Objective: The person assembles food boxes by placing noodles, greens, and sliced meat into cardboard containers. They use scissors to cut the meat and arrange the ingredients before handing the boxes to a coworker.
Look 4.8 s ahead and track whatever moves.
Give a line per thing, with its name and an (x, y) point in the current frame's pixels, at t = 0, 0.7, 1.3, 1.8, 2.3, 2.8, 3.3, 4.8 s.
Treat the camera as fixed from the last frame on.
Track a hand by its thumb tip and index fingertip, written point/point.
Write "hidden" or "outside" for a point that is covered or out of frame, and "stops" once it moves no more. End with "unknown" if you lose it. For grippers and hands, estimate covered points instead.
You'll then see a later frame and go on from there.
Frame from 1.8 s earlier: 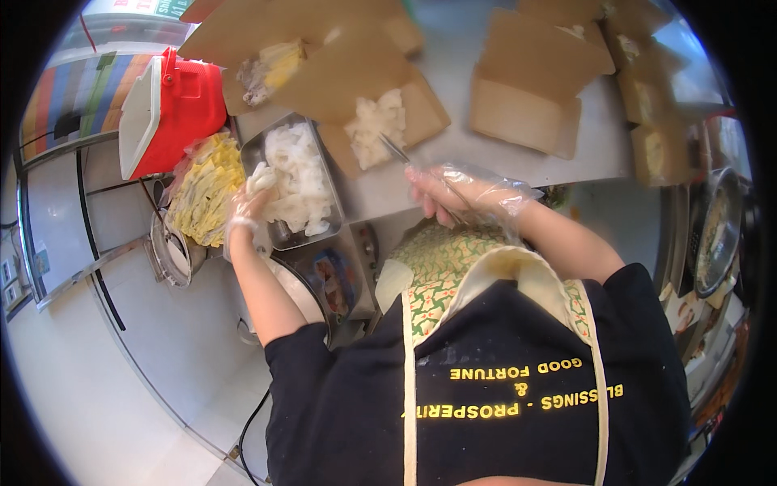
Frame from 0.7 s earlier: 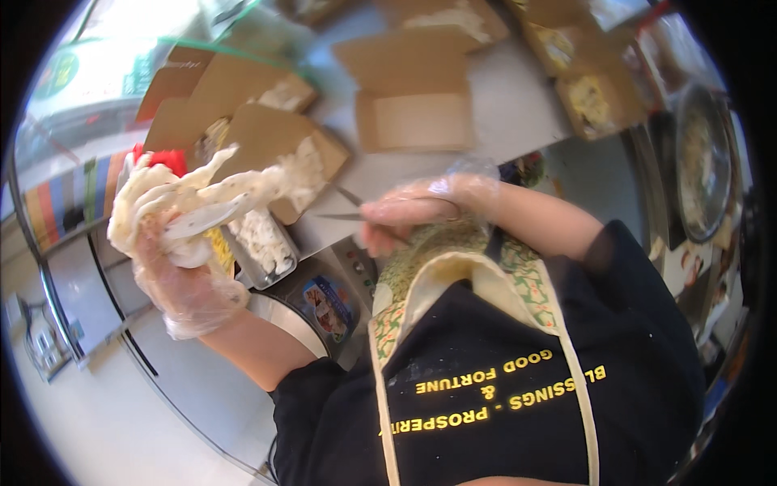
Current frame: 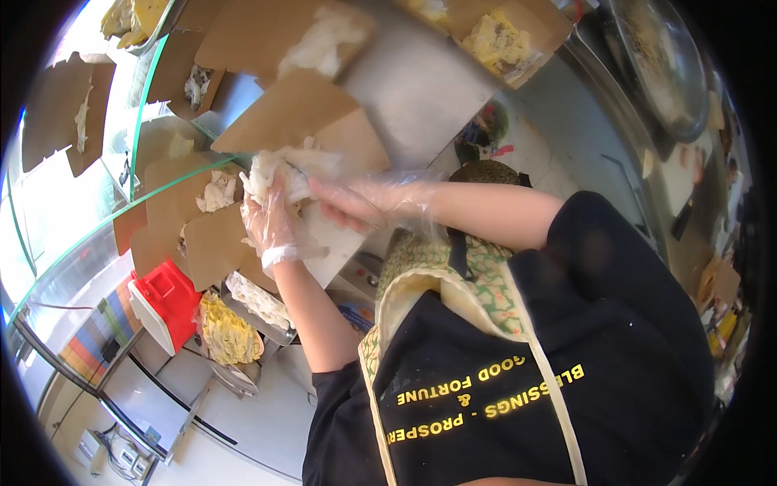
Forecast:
metal scissors: (311, 182) (330, 177) (373, 117) (411, 117) (394, 162) (351, 158) (398, 140) (222, 221)
handful of white rice noodles: (279, 174) (312, 162) (315, 172) (315, 172) (357, 146) (328, 153) (334, 143) (351, 126)
cardboard noodle box: (228, 247) (228, 247) (228, 247) (228, 247) (228, 247) (228, 247) (228, 247) (220, 262)
left hand: (274, 174)/(262, 171) (306, 177)/(291, 159) (273, 196)/(265, 183) (273, 184)/(263, 179) (344, 149)/(331, 126) (316, 156)/(299, 143) (349, 149)/(343, 149) (231, 287)/(232, 293)
right hand: (316, 190)/(336, 222) (325, 170)/(349, 214) (379, 136)/(394, 124) (403, 143)/(428, 133) (395, 166)/(409, 196) (354, 150)/(368, 195) (387, 170)/(415, 159) (248, 235)/(254, 216)

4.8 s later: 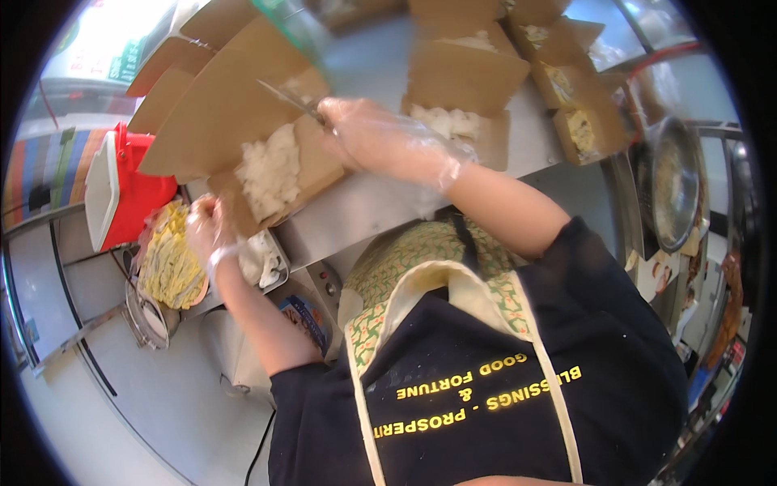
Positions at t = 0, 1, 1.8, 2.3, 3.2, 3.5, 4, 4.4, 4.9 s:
metal scissors: (310, 109) hidden (490, 156) (503, 127) (475, 99) (506, 109) (427, 135) (401, 138) (404, 166)
handful of white rice noodles: (446, 123) (446, 123) (446, 123) (446, 123) (402, 155) (410, 152) (414, 179) (390, 185) (381, 211)
cardboard noodle box: (261, 152) (381, 176) (390, 170) (393, 174) (332, 202) (327, 192) (322, 214) (288, 217) (272, 230)
cardboard noodle box: (459, 107) (459, 107) (459, 107) (459, 107) (407, 130) (413, 128) (412, 154) (381, 161) (377, 184)
cardboard noodle box: (459, 27) (459, 27) (459, 27) (459, 27) (471, 46) (512, 77) (490, 104) (481, 110) (510, 165)
left hand: (225, 200)/(218, 209) (365, 188)/(350, 184) (385, 188)/(373, 173) (430, 175)/(401, 165) (367, 182)/(341, 177) (375, 182)/(346, 171) (373, 203)/(365, 202) (349, 202)/(348, 202) (324, 223)/(319, 224)
right hand: (328, 139)/(341, 128) (438, 208)/(434, 201) (490, 182)/(505, 163) (508, 144)/(511, 140) (484, 113)/(477, 98) (503, 124)/(503, 112) (440, 150)/(440, 145) (421, 154)/(420, 149) (422, 186)/(421, 181)

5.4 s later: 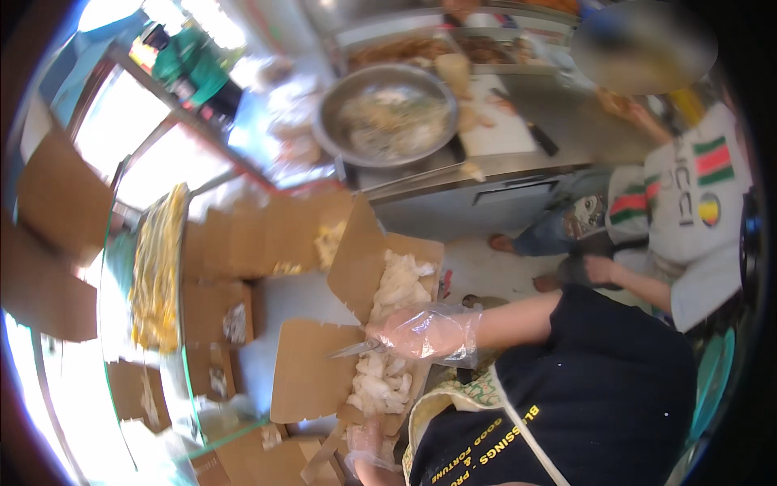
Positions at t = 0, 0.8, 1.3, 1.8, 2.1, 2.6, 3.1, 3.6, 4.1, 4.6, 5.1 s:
metal scissors: (364, 346) (560, 128) (549, 139) (537, 152) (384, 299) (313, 351) (203, 365) (132, 366) (313, 396) (315, 386) (488, 297)
handful of white rice noodles: (382, 380) (529, 138) (557, 129) (587, 100) stops
cardboard noodle box: (340, 450) (467, 104) (505, 109) (547, 77) stops
cardboard noodle box: (352, 374) (531, 118) (559, 112) (592, 84) stops
cardboard noodle box: (388, 270) (594, 123) (597, 105) (624, 93) stops
cardboard noodle box: (235, 422) (235, 422) (235, 422) (235, 422) (235, 422) (235, 460) (263, 460) (288, 468) (292, 472) (303, 474) (309, 428)
cardboard noodle box: (140, 395) (140, 395) (140, 395) (140, 395) (140, 395) (140, 395) (126, 406) (140, 404) (296, 427) (310, 424) (345, 375)
empty cardboard box: (272, 457) (272, 457) (272, 457) (272, 457) (275, 463) (245, 320) stops
left hand: (375, 415)/(372, 421) (517, 132)/(504, 133) (541, 131)/(537, 128) (243, 363)/(236, 369) (290, 416)/(302, 426) (237, 419)/(237, 427) (285, 427)/(286, 428) (310, 430)/(309, 432) (321, 444)/(303, 437) (326, 444)/(320, 441) (352, 381)/(340, 379)
right hand: (389, 342)/(385, 333) (560, 143)/(559, 138) (593, 125)/(595, 117) (534, 171)/(537, 168) (388, 305)/(376, 296) (322, 356)/(306, 352) (133, 379)/(132, 368) (151, 364)/(157, 361) (320, 395)/(321, 384) (324, 383)/(325, 379) (377, 357)/(369, 348)

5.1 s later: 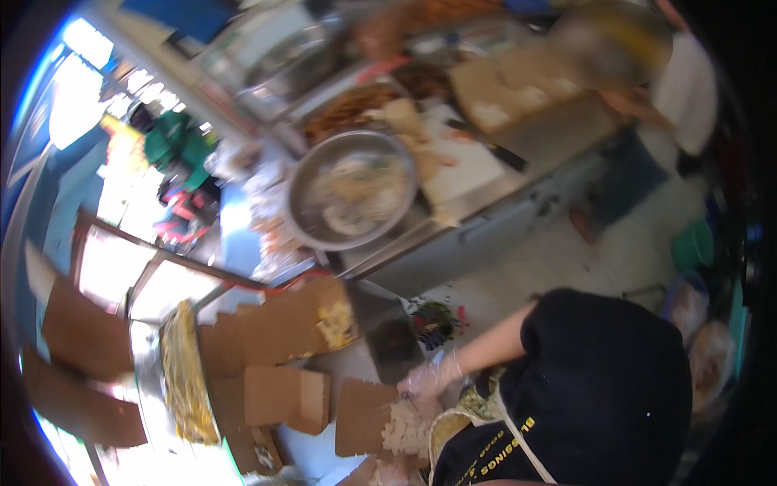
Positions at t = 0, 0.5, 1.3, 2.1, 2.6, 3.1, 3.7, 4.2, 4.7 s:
metal scissors: (495, 323) (599, 147) (588, 90) (544, 84) (509, 74) (462, 117) hidden hidden hidden
cardboard noodle box: (370, 474) (527, 189) (524, 125) (527, 110) (519, 107) (519, 107) (519, 107) hidden hidden
cardboard noodle box: (388, 422) (573, 171) (575, 107) (559, 91) (559, 91) (559, 91) (559, 91) hidden hidden
left hand: (399, 426)/(389, 428) (534, 213)/(517, 220) (514, 149)/(506, 154) (519, 141)/(509, 132) (390, 202)/(369, 199) (368, 202)/(338, 201) (476, 130)/(478, 127) (679, 223)/(683, 226) (732, 270)/(737, 276)
right hand: (414, 399)/(406, 394) (591, 182)/(586, 175) (581, 136)/(588, 136) (551, 121)/(552, 120) (529, 123)/(526, 121) (485, 160)/(484, 150) (573, 156)/(571, 157) (741, 268)/(739, 277) unknown

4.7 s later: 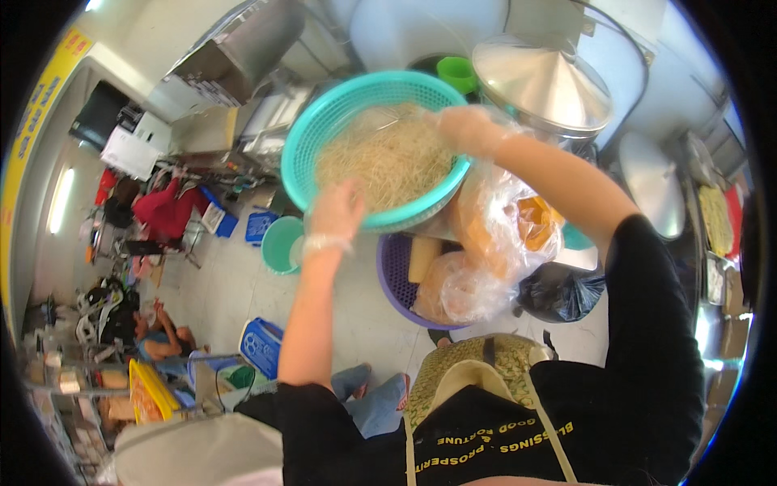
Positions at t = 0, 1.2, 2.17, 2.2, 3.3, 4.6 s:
wire mesh strainer: (388, 136) (412, 147) (418, 146) (416, 147) (376, 180) outside
heap of bean sprouts: (386, 158) (406, 141) (412, 145) (410, 145) (366, 171) outside
left hand: (364, 206)/(358, 184) (434, 193)/(445, 153) (403, 163)/(403, 136) (394, 160)/(394, 134) (317, 183)/(349, 172) outside
right hand: (439, 128)/(441, 125) (422, 212)/(425, 213) (425, 202)/(421, 214) (426, 204)/(422, 217) (452, 196)/(434, 207) outside

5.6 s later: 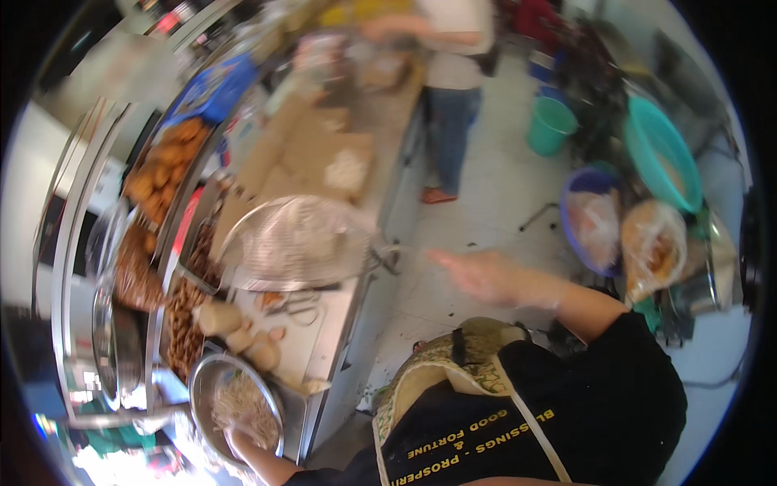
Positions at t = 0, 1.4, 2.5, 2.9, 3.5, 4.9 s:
metal scissors: (293, 307) (325, 310) (276, 315) (267, 310) (271, 305) (297, 296)
handful of green herbs: hidden (104, 347) (120, 318) (110, 352) (123, 330) (122, 318)
left hand: (234, 406)/(228, 412) (154, 423)/(151, 424) (124, 333)/(115, 310) (106, 357)/(106, 356) (129, 343)/(126, 326) (119, 325)/(114, 316)
right hand: (458, 286)/(430, 253) (347, 310)/(333, 302) (319, 310)/(312, 305) (312, 308)/(304, 305) (312, 306)/(307, 303) (336, 288)/(326, 290)

